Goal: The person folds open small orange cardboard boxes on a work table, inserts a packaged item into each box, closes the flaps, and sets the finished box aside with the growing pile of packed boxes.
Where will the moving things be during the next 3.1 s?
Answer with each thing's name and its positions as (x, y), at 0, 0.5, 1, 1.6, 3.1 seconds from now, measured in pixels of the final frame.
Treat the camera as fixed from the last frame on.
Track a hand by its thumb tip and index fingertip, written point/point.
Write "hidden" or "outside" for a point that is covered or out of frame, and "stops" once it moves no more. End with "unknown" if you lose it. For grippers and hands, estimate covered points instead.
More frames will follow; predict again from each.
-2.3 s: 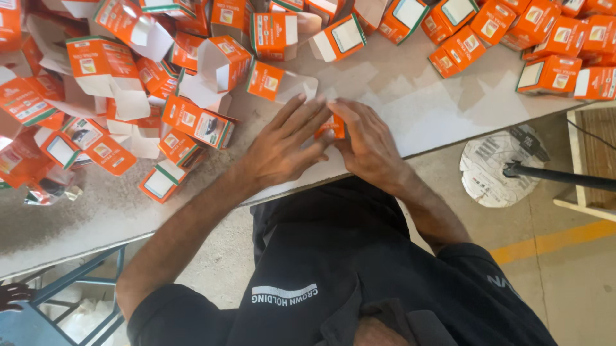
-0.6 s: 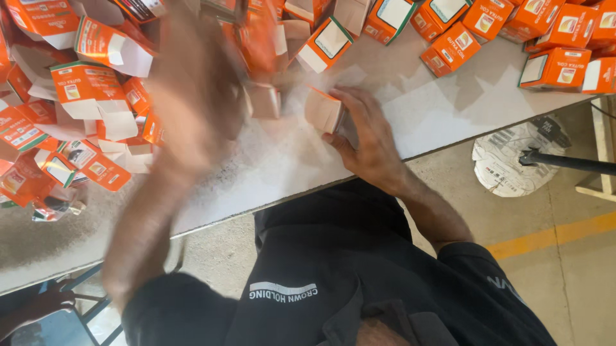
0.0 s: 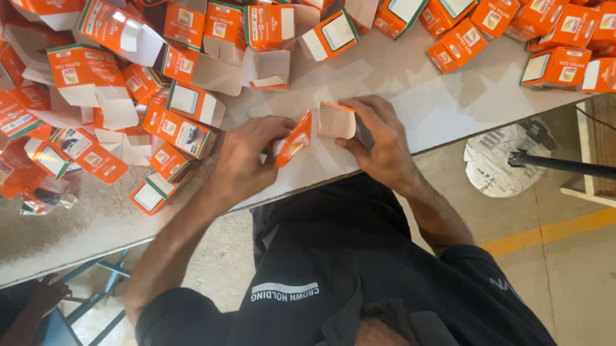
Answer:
small orange cardboard box: (338, 121) (333, 131) (318, 126) (317, 122) (426, 82)
orange plastic packet: (294, 140) (334, 153) (318, 124) hidden hidden
left hand: (286, 151)/(294, 124) (333, 153)/(325, 127) (313, 130)/(306, 105) (309, 121)/(315, 109) (407, 33)/outside
right hand: (337, 139)/(345, 101) (335, 144)/(329, 110) (323, 147)/(336, 105) (327, 139)/(324, 113) (410, 105)/(437, 61)

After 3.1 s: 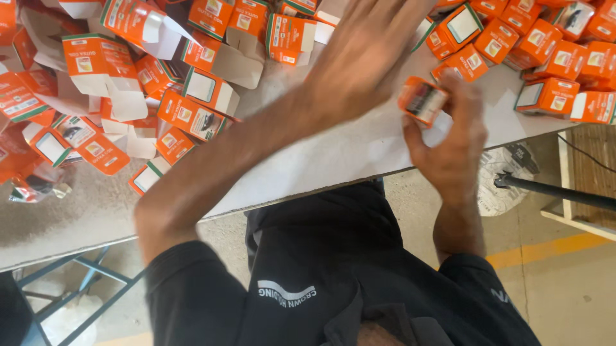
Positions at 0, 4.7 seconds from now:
left hand: (409, 53)/(423, 22) (204, 50)/(181, 35)
right hand: (406, 121)/(434, 82) (327, 144)/(331, 103)

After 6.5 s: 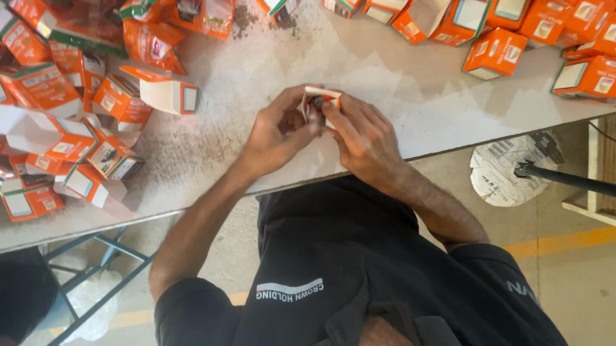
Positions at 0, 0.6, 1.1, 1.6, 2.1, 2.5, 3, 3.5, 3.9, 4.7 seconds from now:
small orange cardboard box: (321, 107) (324, 108) (329, 114) (327, 111) outside stops
small orange cardboard box: (383, 9) (383, 9) (383, 9) (383, 9) (343, 42) (345, 90) (341, 97) (326, 95) (324, 93) (328, 99)
orange plastic packet: hidden hidden hidden hidden hidden hidden (336, 113) (330, 103) (318, 95) hidden
left hand: (314, 122)/(317, 92) (312, 104)/(322, 96) (327, 138)/(326, 114) (323, 149)/(316, 117) (320, 73)/(336, 44) outside (324, 119)/(331, 113) (324, 89)/(321, 81) (313, 101)/(327, 83) (326, 126)/(321, 111)
right hand: (333, 131)/(327, 104) (338, 129)/(328, 103) (338, 128)/(350, 94) (341, 123)/(350, 90) (332, 87)/(361, 21) (341, 109)/(348, 63) (342, 119)/(346, 83) (325, 125)/(344, 81) (340, 117)/(331, 85) (335, 116)/(345, 89)

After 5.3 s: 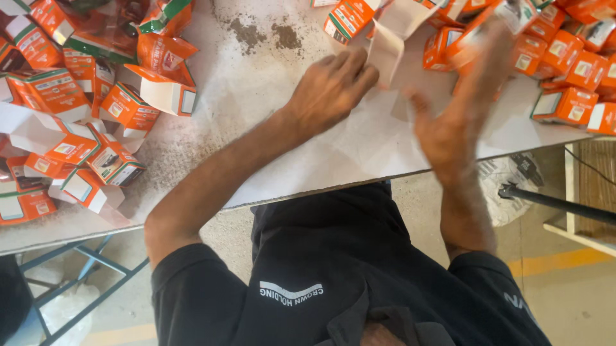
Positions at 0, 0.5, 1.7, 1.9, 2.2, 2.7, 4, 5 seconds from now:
small orange cardboard box: (388, 52) (358, 93) (328, 117) (322, 115) (325, 114) (323, 114) (504, 23) (502, 35)
orange plastic packet: (167, 58) (167, 58) (167, 58) (167, 58) (167, 58) (167, 58) (167, 58) (262, 83)
left hand: (359, 89)/(369, 73) (212, 22)/(218, 16) (326, 137)/(327, 121) (325, 121)/(319, 100) (331, 108)/(315, 104) (322, 112)/(330, 104) (236, 103)/(194, 60) (250, 96)/(256, 72)
right hand: (401, 95)/(473, 52) (348, 116)/(368, 70) (328, 144)/(336, 107) (322, 141)/(333, 105) (322, 138)/(345, 99) (334, 131)/(333, 103) (353, 98)/(410, 42) (333, 136)/(336, 99)

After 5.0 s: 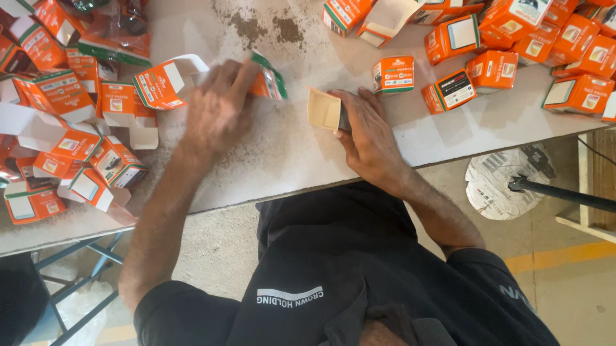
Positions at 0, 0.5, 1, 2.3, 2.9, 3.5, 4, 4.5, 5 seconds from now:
small orange cardboard box: (327, 111) (329, 110) (325, 108) (329, 114) (328, 123) (542, 9) (541, 17) stops
small orange cardboard box: (346, 13) (346, 13) (346, 13) (346, 13) (346, 13) (361, 4) (340, 92) (332, 104) (332, 107)
orange plastic packet: (265, 79) (336, 114) (323, 109) hidden hidden hidden hidden hidden hidden
small orange cardboard box: (394, 74) (394, 74) (394, 74) (394, 74) (394, 74) (436, 47) (442, 52) stops
orange box with black panel: (449, 91) (449, 91) (449, 91) (449, 91) (449, 91) (522, 75) (516, 77) stops
left hand: (253, 92)/(259, 68) (332, 134)/(332, 108) (327, 110)/(308, 80) (325, 132)/(317, 124) (324, 156)/(308, 144) (359, 18)/outside (268, 41)/(257, 9) unknown
right hand: (337, 131)/(340, 93) (342, 138)/(336, 96) (336, 135)/(340, 95) (337, 129)/(341, 107) (328, 139)/(325, 99) (415, 68)/(461, 21) (340, 114)/(365, 63) (333, 128)/(349, 86) (329, 132)/(348, 90)

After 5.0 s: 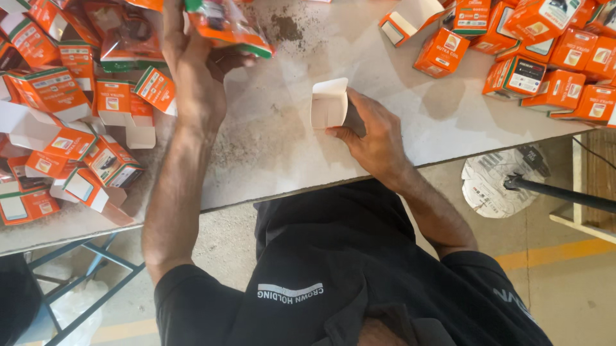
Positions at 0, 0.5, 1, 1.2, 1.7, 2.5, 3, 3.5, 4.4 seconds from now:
small orange cardboard box: (330, 107) (330, 106) (334, 98) (325, 113) (318, 112) (319, 115) (328, 120) (333, 123) (483, 48)
orange plastic packet: (227, 27) (301, 98) (328, 95) (327, 122) (320, 115) (320, 112) hidden hidden hidden
left hand: (218, 31)/outside (286, 116)/(279, 111) (318, 137)/(337, 121) (315, 136)/(330, 117) (315, 114)/(304, 90) (314, 112)/(312, 106) (324, 137)/(322, 127) (326, 141)/(323, 131) (381, 46)/(397, 11)
right hand: (327, 131)/(346, 89) (328, 130)/(347, 88) (339, 124)/(345, 93) (335, 129)/(335, 98) (322, 137)/(329, 97) (330, 138)/(328, 118) (329, 136)/(337, 102) (334, 135)/(337, 101) (420, 71)/(463, 36)

